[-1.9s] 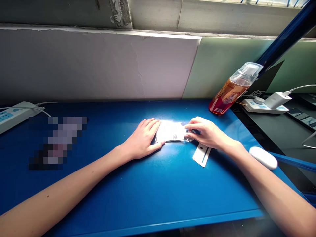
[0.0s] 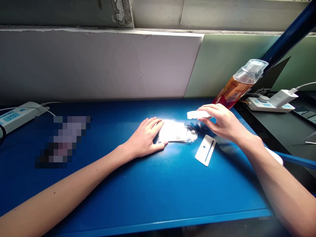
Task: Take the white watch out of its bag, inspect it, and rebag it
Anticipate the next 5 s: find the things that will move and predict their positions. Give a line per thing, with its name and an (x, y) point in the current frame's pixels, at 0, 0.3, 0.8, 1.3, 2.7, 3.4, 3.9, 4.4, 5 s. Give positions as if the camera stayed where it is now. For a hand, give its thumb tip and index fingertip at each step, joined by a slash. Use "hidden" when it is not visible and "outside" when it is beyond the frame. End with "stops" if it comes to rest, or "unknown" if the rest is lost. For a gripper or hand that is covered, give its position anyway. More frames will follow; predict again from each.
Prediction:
white wristwatch: (196, 115) (192, 118) (186, 123) (198, 118) (180, 114) (182, 113) (182, 113) stops
clear plastic bag with white insert: (176, 132) (170, 125) stops
left hand: (167, 143)/(165, 124) (169, 145)/(163, 116) (179, 137)/(181, 117) (188, 131)/(192, 140) (189, 127)/(199, 142) (187, 127)/(199, 140) (184, 129)/(198, 139) (185, 128)/(197, 138) (185, 127)/(197, 135)
right hand: (200, 119)/(196, 113) (194, 122)/(190, 113) (188, 129)/(182, 120) (193, 124)/(191, 122) (183, 99)/(165, 105) (177, 111)/(167, 107) (188, 95)/(166, 109) (193, 92)/(167, 108) (194, 91)/(168, 107)

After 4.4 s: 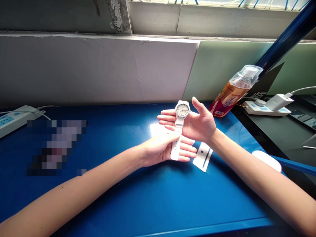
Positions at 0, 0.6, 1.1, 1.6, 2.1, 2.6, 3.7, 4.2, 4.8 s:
left hand: (183, 133)/(195, 144) (182, 133)/(195, 140) (182, 134)/(195, 143) (183, 133)/(196, 142) (183, 134)/(196, 142) (183, 134)/(195, 141) (188, 134)/(201, 142) (188, 135)/(200, 143) (187, 134)/(198, 144)

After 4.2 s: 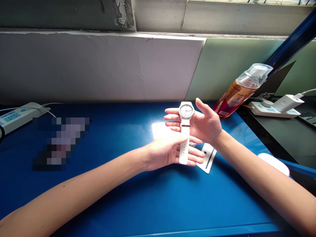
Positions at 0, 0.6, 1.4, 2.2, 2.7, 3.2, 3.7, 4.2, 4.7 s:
left hand: (192, 135)/(204, 143) (191, 134)/(201, 144) (191, 128)/(196, 140) (194, 141)/(205, 146) (194, 141)/(204, 147) (195, 143)/(201, 146) (195, 142)/(200, 143) (197, 142)/(200, 143) (198, 142)/(201, 144)
right hand: (192, 98)/(169, 111) (193, 100)/(168, 110) (188, 101)/(176, 107) (183, 111)/(169, 106) (184, 111)/(169, 105) (182, 118)/(171, 109) (180, 120)/(171, 110) (182, 113)/(171, 109) (190, 101)/(170, 110)

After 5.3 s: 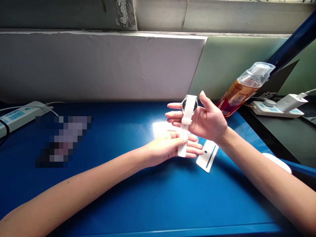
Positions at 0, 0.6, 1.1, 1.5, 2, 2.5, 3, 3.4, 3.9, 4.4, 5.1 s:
white wristwatch: (188, 114) (189, 112) (193, 110) (185, 119) (186, 123) (186, 128) (186, 128) (186, 127) (184, 120) (184, 122) (187, 133)
left hand: (196, 137)/(200, 141) (194, 136)/(199, 141) (181, 120)/(188, 122) (192, 134)/(193, 123) (199, 141)/(199, 139) (200, 144)/(199, 141) (201, 142)/(201, 143) (200, 141)/(200, 141) (195, 133)/(195, 137) (173, 127)/(179, 120) (181, 138)/(186, 124)
right hand: (198, 91)/(171, 106) (197, 93)/(174, 103) (200, 90)/(194, 97) (185, 106)/(176, 108) (190, 102)/(175, 103) (195, 93)/(170, 109) (197, 92)/(170, 108) (197, 92)/(170, 108) (199, 88)/(176, 102) (198, 113)/(189, 113) (191, 130)/(193, 129)

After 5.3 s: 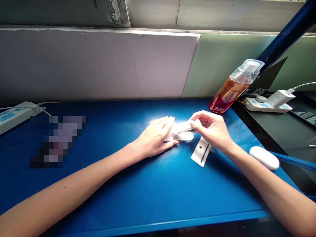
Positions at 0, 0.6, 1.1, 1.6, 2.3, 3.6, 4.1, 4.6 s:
white wristwatch: (183, 127) (192, 123) (187, 128) (187, 131) (181, 132) (175, 131) stops
right hand: (189, 122)/(191, 123) (198, 118)/(197, 118) (191, 124)/(191, 125) (196, 133)/(190, 121) (191, 135)/(186, 128) (185, 134)/(181, 123) (190, 129)/(184, 123) (187, 134)/(179, 122)

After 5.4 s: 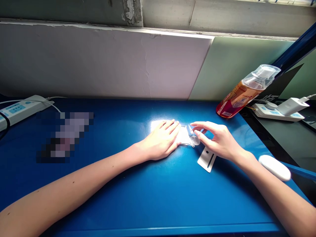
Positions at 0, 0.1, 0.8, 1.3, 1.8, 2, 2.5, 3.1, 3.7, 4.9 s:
white wristwatch: (182, 136) (182, 136) (182, 136) (182, 136) (182, 136) (182, 136) (182, 136) (182, 136) (182, 136) (180, 145)
clear plastic bag with white insert: (182, 136) (182, 136) (181, 136) (181, 138) (180, 137) (179, 138) (174, 137) (174, 139) (174, 138) (177, 142)
left hand: (181, 143)/(181, 129) (180, 144)/(181, 129) (181, 145)/(180, 129) (181, 145)/(180, 130) (181, 146)/(181, 130) (182, 147)/(181, 128) (170, 154)/(168, 129) (170, 154)/(167, 128) (170, 156)/(167, 126) (168, 148)/(171, 130)
right hand: (196, 133)/(190, 127) (192, 140)/(188, 132) (189, 148)/(182, 140) (185, 151)/(180, 136) (188, 141)/(183, 129) (187, 145)/(182, 129) (186, 148)/(182, 130) (188, 150)/(183, 132) (186, 154)/(182, 130) (189, 138)/(187, 133)

